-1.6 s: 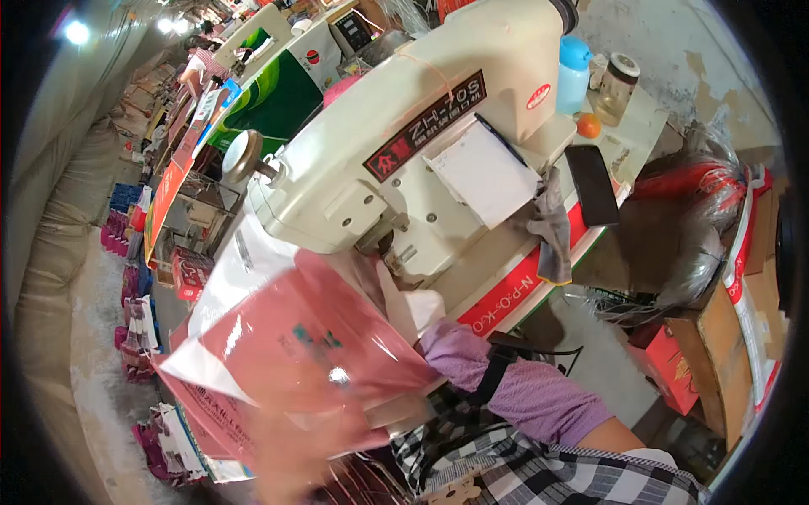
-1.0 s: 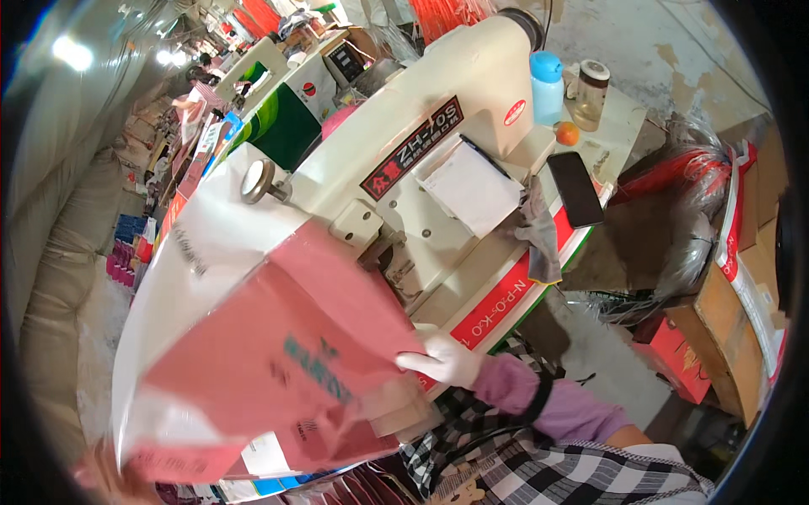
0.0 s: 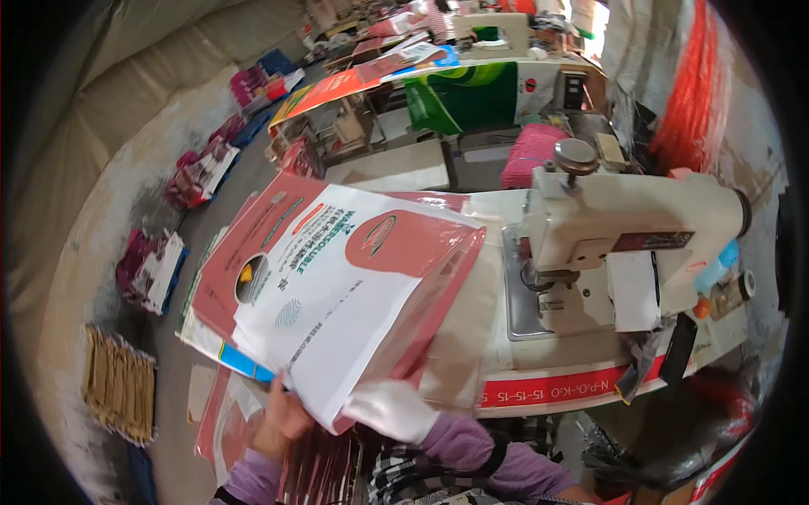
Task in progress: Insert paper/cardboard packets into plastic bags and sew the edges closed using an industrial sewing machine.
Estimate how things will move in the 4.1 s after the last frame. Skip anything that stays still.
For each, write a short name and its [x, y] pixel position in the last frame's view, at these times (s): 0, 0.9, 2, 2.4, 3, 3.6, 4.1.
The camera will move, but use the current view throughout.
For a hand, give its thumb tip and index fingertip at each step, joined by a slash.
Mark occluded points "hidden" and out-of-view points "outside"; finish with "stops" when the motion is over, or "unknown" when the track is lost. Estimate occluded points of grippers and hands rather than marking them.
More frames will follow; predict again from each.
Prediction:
pink and white printed bag: [335, 290] [246, 478] [266, 481] [272, 470] [276, 461] [279, 450] [271, 455]
dark plywood board with lettering: hidden outside outside outside [340, 496] [370, 493] [334, 497]
stack of pink and white bags: [278, 442] [278, 442] outside [271, 501] [290, 490] stops
left hand: [289, 372]/[316, 368] outside outside outside outside outside outside
right hand: [352, 410]/[353, 406] [310, 423]/[293, 417] [345, 425]/[328, 413] [351, 419]/[341, 405] [376, 487]/[361, 484] [365, 476]/[363, 471] [373, 494]/[363, 495]

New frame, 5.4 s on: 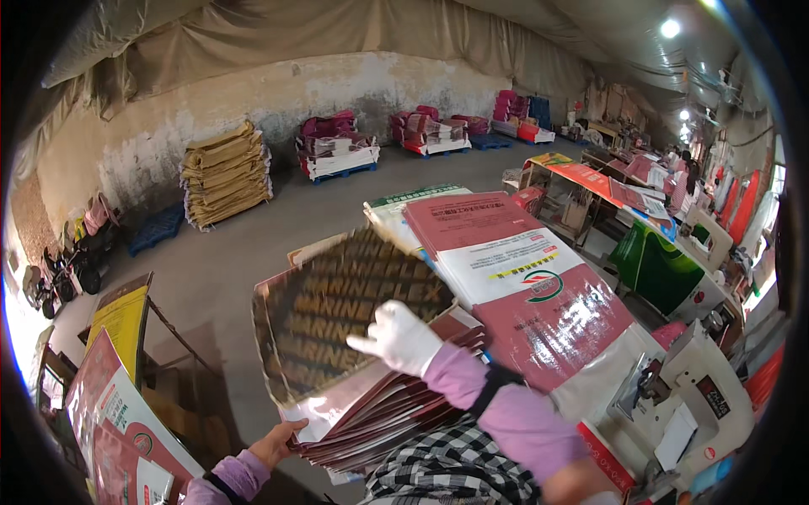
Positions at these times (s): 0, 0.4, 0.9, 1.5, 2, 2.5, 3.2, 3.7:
pink and white printed bag: [531, 284] [531, 284] [531, 284] [550, 293] [539, 298] [548, 289] [543, 285] [523, 292]
dark plywood board with lettering: [348, 309] [369, 381] [376, 400] [390, 387] [383, 362] stops
stack of pink and white bags: [379, 410] [356, 346] [356, 346] [356, 346] [356, 346] [356, 346] [356, 346] hidden
left hand: [304, 422]/[309, 426] [302, 448]/[294, 435] [295, 435]/[282, 418] [400, 428]/[413, 400] [563, 379]/[558, 382] [561, 342]/[559, 350] [555, 356]/[546, 361] [466, 369]/[470, 360]
right hand: [377, 346]/[360, 338] [382, 418]/[383, 399] [437, 395]/[441, 377] [525, 411]/[531, 396] [576, 431]/[580, 425] [585, 387]/[592, 391] [547, 372]/[546, 365] [589, 365]/[593, 367]

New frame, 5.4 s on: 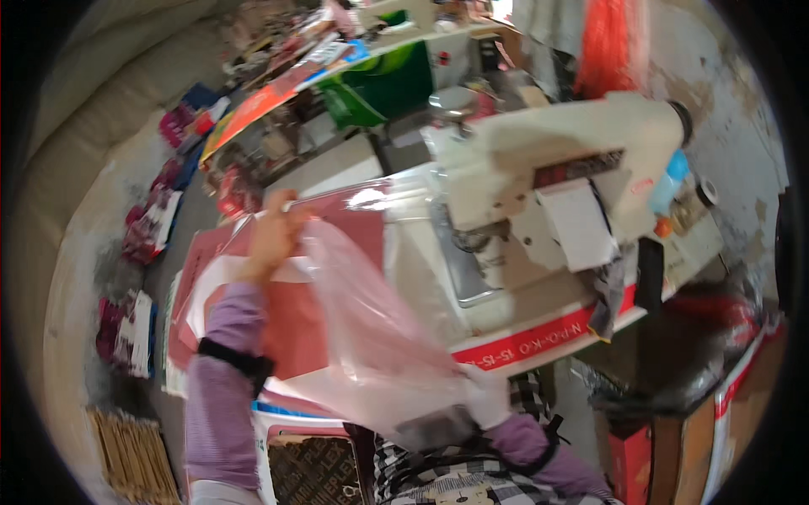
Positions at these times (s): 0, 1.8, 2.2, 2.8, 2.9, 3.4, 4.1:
pink and white printed bag: [316, 316] [389, 333] [395, 339] [375, 317] [376, 315] [362, 327] [374, 314]
left hand: [287, 226]/[292, 217] [480, 431]/[473, 415] [454, 467]/[458, 452] [495, 460]/[491, 446] [511, 446]/[509, 409] [459, 463]/[461, 440] [474, 451]/[497, 412]
right hand: [447, 388]/[441, 375] [428, 417]/[439, 387] [463, 398]/[480, 358] [467, 339]/[470, 340] [473, 336]/[467, 328] [470, 367]/[480, 332] [439, 303]/[454, 265]

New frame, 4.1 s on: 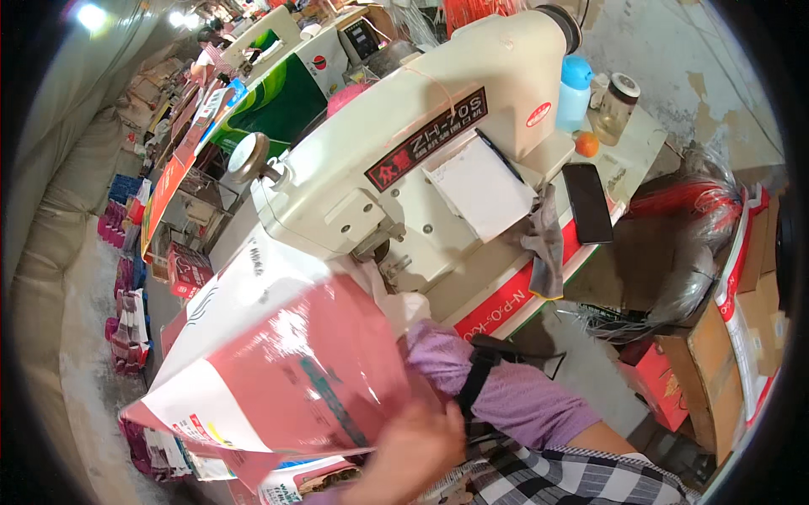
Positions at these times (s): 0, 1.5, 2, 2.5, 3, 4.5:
pink and white printed bag: [284, 366] [244, 396] outside outside outside outside
left hand: [439, 457]/[445, 416] [291, 495]/[300, 484] outside outside [343, 386]/[349, 387] [344, 405]/[332, 394]
right hand: [379, 311]/[378, 269] [329, 395]/[327, 353] [345, 467]/[324, 468] [379, 447]/[370, 435] [379, 365]/[388, 368] [344, 410]/[346, 406]

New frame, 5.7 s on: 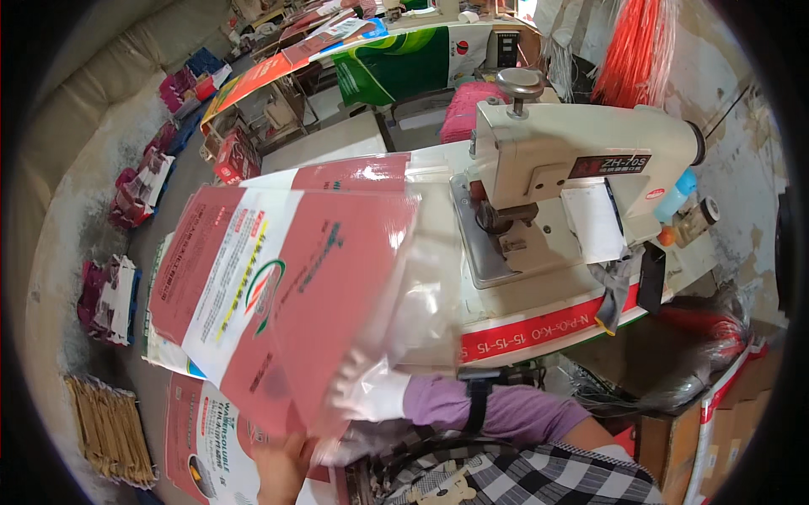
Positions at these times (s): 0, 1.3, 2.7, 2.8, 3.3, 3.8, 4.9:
pink and white printed bag: [284, 297] [235, 316] [322, 255] [312, 264] [329, 281] [355, 290] [329, 296]
left hand: [306, 440]/[301, 438] [188, 211]/[194, 196] [419, 403]/[411, 398] [440, 421]/[439, 418] [473, 438]/[461, 419] [474, 300]/[490, 284] [431, 385]/[436, 360]
right hand: [360, 373]/[360, 366] [383, 413]/[384, 383] [455, 324]/[449, 307] [438, 340]/[424, 330] [479, 389]/[489, 353] [473, 343]/[485, 314] [467, 279]/[469, 265]

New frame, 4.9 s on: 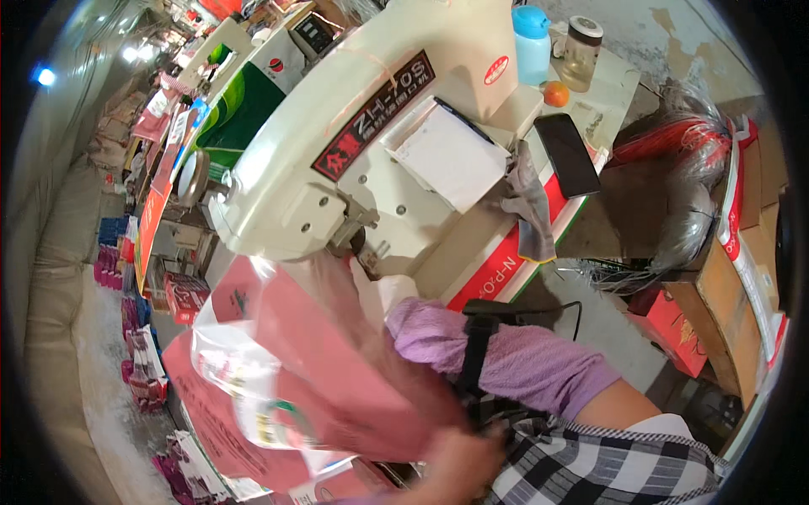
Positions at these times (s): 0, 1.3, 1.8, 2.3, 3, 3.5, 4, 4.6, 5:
pink and white printed bag: [303, 372] [220, 413] [248, 415] [270, 372] [258, 504] outside outside stops
pink and white printed bag: [242, 477] [242, 477] [242, 477] [242, 477] [242, 477] [242, 477] [224, 422] [211, 430] [213, 429]
left hand: [392, 418]/[383, 395] [349, 322]/[347, 302] [398, 327]/[381, 299] [289, 461]/[272, 438] outside outside [365, 375]/[353, 373] [360, 414]/[349, 421] [369, 408]/[358, 405]
right hand: [374, 298]/[368, 283] [415, 438]/[423, 427] [441, 420]/[451, 414] [417, 412]/[412, 398] [294, 427]/[274, 414] [387, 423]/[370, 422] [419, 461]/[422, 453] [346, 378]/[374, 378] [361, 383]/[365, 382]

